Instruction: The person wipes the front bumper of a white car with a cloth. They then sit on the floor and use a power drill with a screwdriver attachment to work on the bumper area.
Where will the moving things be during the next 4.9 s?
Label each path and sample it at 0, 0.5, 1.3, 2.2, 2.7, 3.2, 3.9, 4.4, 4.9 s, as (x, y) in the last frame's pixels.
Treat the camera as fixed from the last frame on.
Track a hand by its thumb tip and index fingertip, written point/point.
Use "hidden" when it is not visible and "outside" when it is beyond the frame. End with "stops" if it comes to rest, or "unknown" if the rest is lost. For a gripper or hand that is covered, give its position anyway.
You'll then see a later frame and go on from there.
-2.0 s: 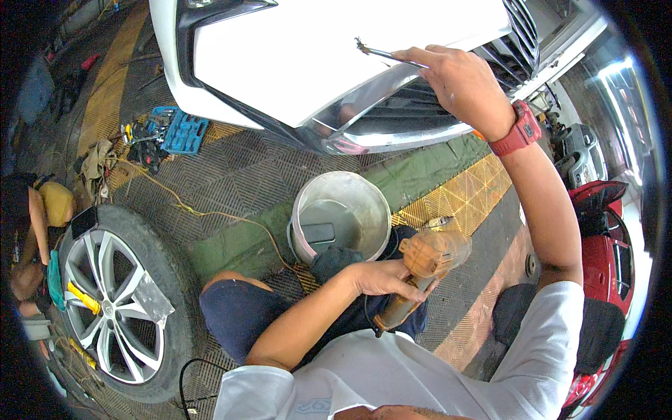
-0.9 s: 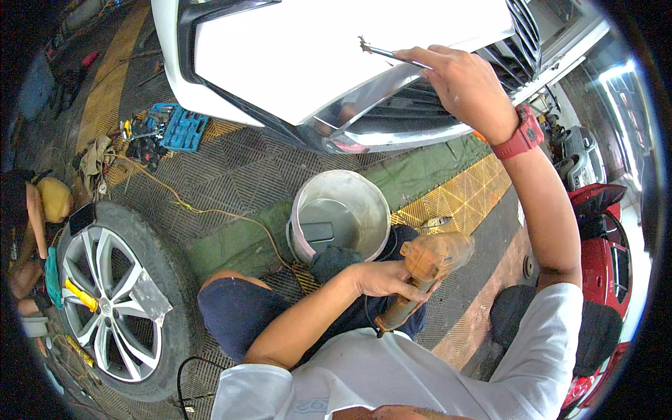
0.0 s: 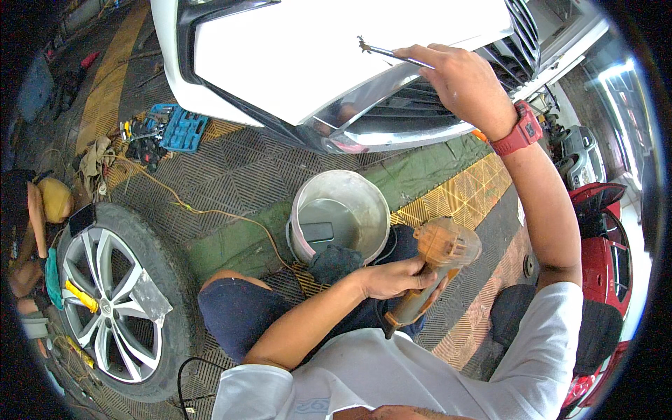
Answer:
thin metal scraper tool: (400, 57) (399, 56) (400, 58) (402, 61) (395, 49) (394, 45) stops
left hand: (437, 280)/(445, 280) (437, 293)/(444, 288) (433, 293)/(446, 276) (435, 282)/(450, 262) (435, 282)/(448, 257) (433, 283)/(447, 255) (433, 279)/(444, 245) stops
right hand: (424, 69)/(401, 50) (422, 68)/(399, 48) (426, 71)/(403, 51) (427, 74)/(405, 53) (422, 62)/(397, 41) stops

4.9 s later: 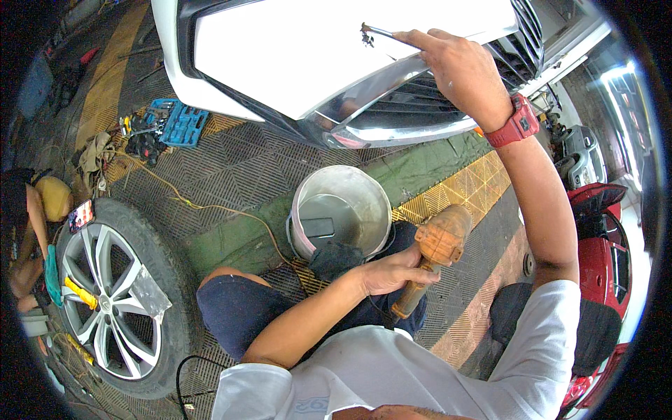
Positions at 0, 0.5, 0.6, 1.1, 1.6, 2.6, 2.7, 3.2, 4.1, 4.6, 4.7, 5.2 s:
thin metal scraper tool: (399, 38) (398, 37) (398, 35) (398, 38) (398, 42) (408, 50) (408, 49) (409, 48) (411, 50) (406, 45) stops

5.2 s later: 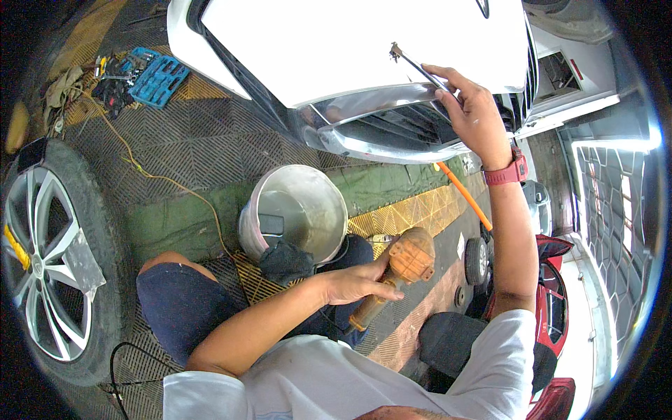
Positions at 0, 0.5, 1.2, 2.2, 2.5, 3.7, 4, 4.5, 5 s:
orange heat gun (drill-shaped power tool): (405, 268) (405, 265) (403, 265) (405, 267) (404, 264) (349, 205) (347, 219) (345, 341) (399, 363)
thin metal scraper tool: (424, 73) (425, 77) (421, 81) (422, 80) (424, 75) (408, 80) (397, 87) (464, 222) (439, 75)
left hand: (402, 297)/(410, 260) (401, 295)/(410, 256) (400, 297)/(409, 261) (401, 297)/(409, 259) (400, 295)/(408, 256) (353, 237)/(357, 229) (359, 248)/(356, 243) (391, 348)/(366, 338) (436, 343)/(422, 340)
right hand: (443, 94)/(429, 67) (445, 98)/(430, 71) (438, 98)/(426, 72) (439, 99)/(428, 73) (442, 101)/(430, 75) (427, 107)/(424, 86) (427, 123)/(415, 91) (492, 247)/(481, 233) (475, 94)/(452, 80)

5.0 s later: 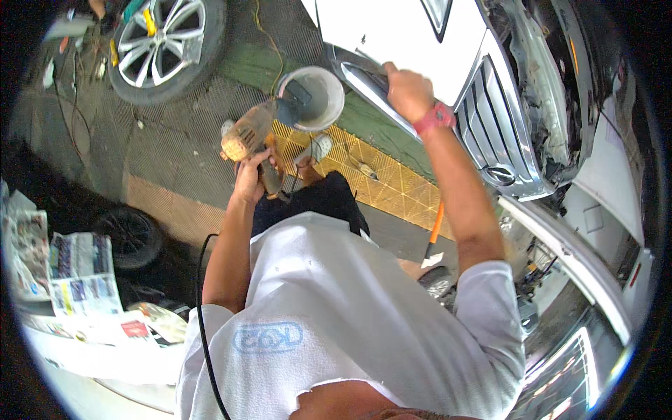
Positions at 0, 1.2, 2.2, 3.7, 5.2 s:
orange heat gun (drill-shaped power tool): (252, 136) (277, 148) (327, 147) (324, 137) (321, 138)
thin metal scraper tool: (372, 61) (382, 46) (381, 41) (380, 42) (376, 46)
left hand: (269, 150)/(269, 148) (298, 155)/(297, 150) (348, 150)/(347, 150) (345, 144)/(341, 140) (344, 143)/(341, 141)
right hand: (397, 84)/(388, 70) (414, 51)/(396, 45) (404, 46)/(402, 43) (401, 47)/(401, 46) (395, 47)/(396, 46)

